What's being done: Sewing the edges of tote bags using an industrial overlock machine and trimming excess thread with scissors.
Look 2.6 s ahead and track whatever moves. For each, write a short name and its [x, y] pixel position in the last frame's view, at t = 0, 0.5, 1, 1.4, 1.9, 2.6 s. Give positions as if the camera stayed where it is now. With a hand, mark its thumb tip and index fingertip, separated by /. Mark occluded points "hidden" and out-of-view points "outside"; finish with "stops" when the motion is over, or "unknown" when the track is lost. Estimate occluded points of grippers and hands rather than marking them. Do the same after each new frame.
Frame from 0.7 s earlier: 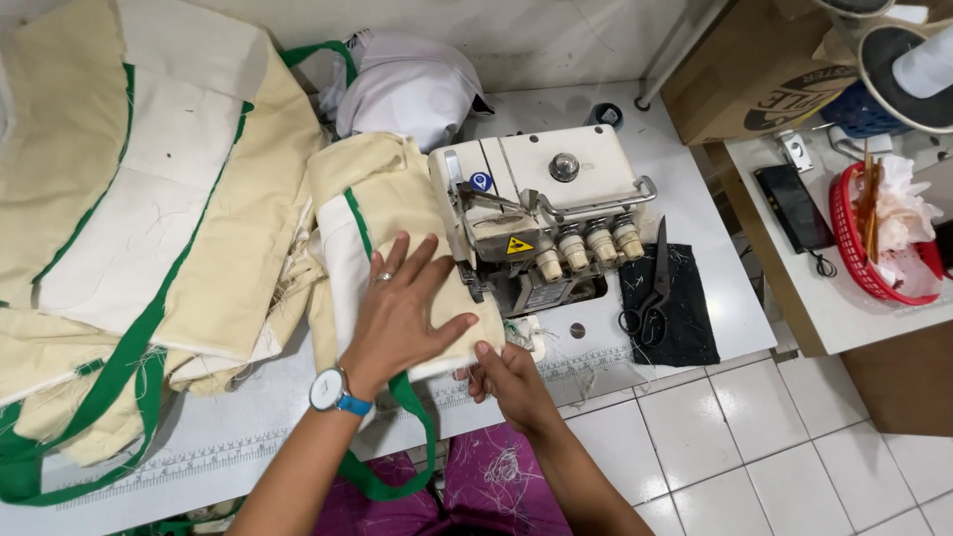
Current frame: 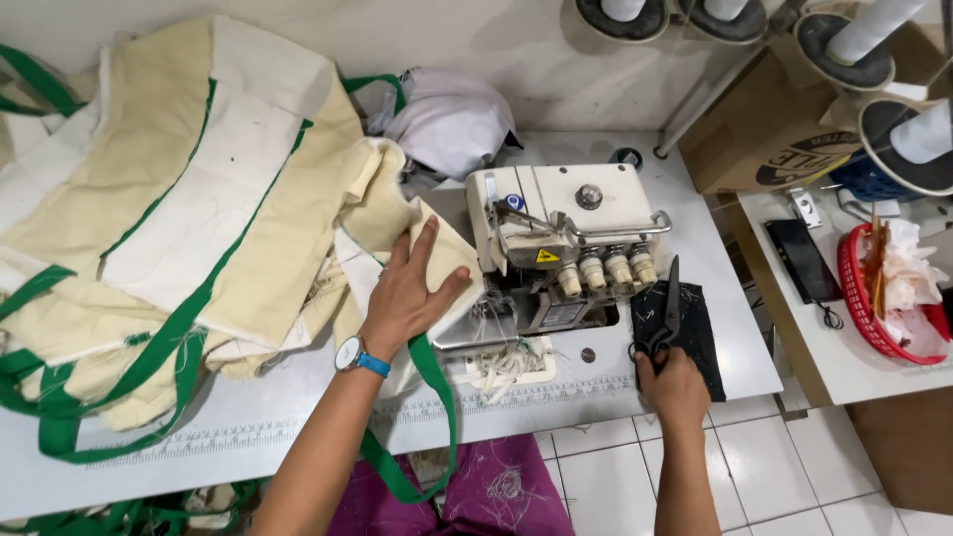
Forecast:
cream tote bag with green handles: [399, 261] [401, 296] [400, 305] [388, 301] stops
black scissors: [667, 320] [662, 403] [497, 412] [483, 433] [488, 434] [492, 400]
left hand: [475, 269]/[436, 219] [448, 290]/[418, 255] [448, 304]/[426, 293] [437, 302]/[431, 304] [416, 316]/[433, 304] [415, 321]/[435, 308]
right hand: [638, 357]/[663, 365] [659, 446]/[645, 448] [533, 427]/[511, 453] [529, 441]/[509, 472] [521, 429]/[506, 463] [526, 406]/[510, 433]

